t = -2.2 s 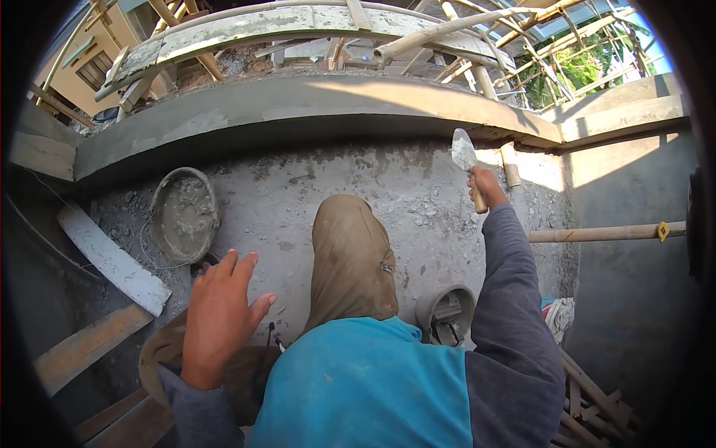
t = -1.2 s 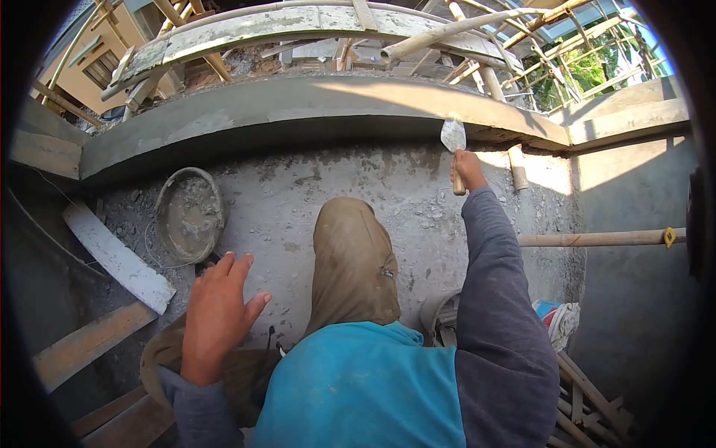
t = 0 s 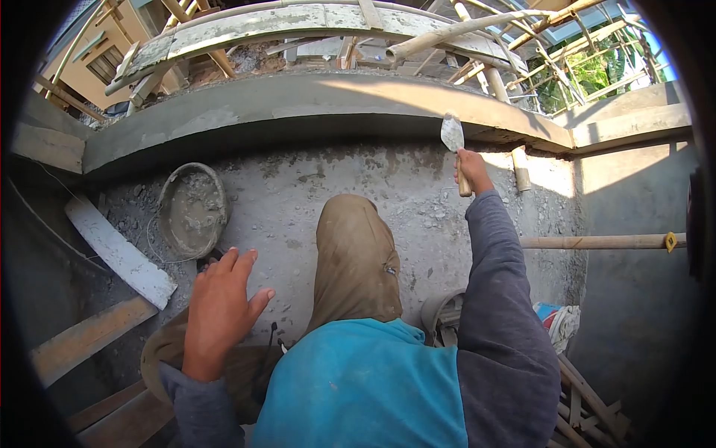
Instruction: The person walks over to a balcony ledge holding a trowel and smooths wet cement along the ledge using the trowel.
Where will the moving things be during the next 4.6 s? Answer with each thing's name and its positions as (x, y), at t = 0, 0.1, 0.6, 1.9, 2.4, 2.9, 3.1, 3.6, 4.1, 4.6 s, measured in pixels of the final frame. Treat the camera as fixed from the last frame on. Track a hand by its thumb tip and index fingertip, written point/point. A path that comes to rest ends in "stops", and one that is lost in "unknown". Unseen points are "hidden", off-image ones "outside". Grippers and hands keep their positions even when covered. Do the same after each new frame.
metal trowel with wooden handle: (455, 149) (456, 151) (442, 147) (271, 137) (255, 137) (248, 128) (233, 134) (190, 144) (261, 118) (248, 148)
left hand: (266, 292)/(249, 251) (264, 293)/(247, 252) (264, 294)/(247, 252) (263, 298)/(241, 258) (257, 296)/(232, 260) (253, 295)/(228, 260) (253, 296)/(226, 261) (244, 296)/(218, 260) (254, 297)/(225, 266) (263, 305)/(237, 268)
right hand: (457, 146)/(454, 155) (457, 147)/(454, 156) (442, 144)/(439, 156) (269, 139)/(286, 143) (251, 139)/(269, 142) (243, 130)/(261, 134) (231, 136)/(249, 138) (191, 145)/(210, 144) (262, 145)/(274, 129) (257, 164)/(259, 146)

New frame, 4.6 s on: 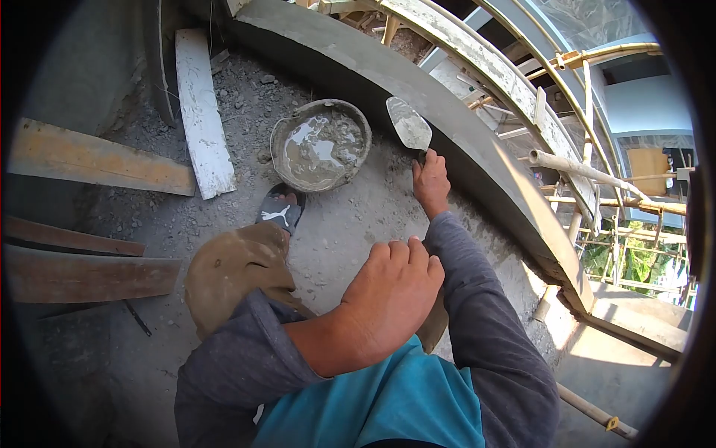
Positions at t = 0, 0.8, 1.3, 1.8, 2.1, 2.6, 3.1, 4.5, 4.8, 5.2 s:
metal trowel with wooden handle: (420, 143) (449, 163) (406, 139) (399, 140) (389, 130) (401, 140) (423, 149) (440, 161) (414, 136) (375, 161)
left hand: (415, 296)/(426, 254) (417, 293)/(429, 251) (425, 301)/(440, 256) (415, 299)/(432, 252) (411, 295)/(427, 247) (412, 296)/(427, 247) (410, 289)/(424, 240) (411, 291)/(425, 243) (411, 292)/(426, 246) (416, 280)/(422, 256)
right hand: (415, 162)/(428, 150) (431, 172)/(445, 171) (399, 156)/(411, 152) (380, 149)/(393, 150) (375, 145)/(387, 141) (382, 149)/(392, 151) (403, 157)/(415, 157) (422, 167)/(434, 167) (403, 153)/(415, 148) (397, 166)/(403, 156)

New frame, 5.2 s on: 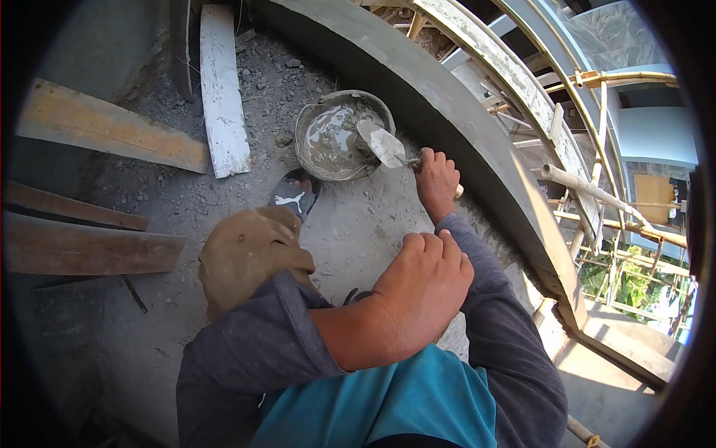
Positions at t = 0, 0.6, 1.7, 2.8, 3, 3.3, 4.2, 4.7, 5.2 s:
metal trowel with wooden handle: (397, 157) (421, 172) (426, 163) (425, 95) (437, 98) (423, 92) (422, 93) (442, 98) (423, 100)
right hand: (418, 165)/(426, 156) (429, 189)/(434, 184) (442, 169)/(445, 158) (439, 106)/(443, 96) (450, 111)/(453, 100) (436, 104)/(439, 97) (430, 108)/(434, 98) (445, 111)/(456, 105) (424, 127)/(437, 118)

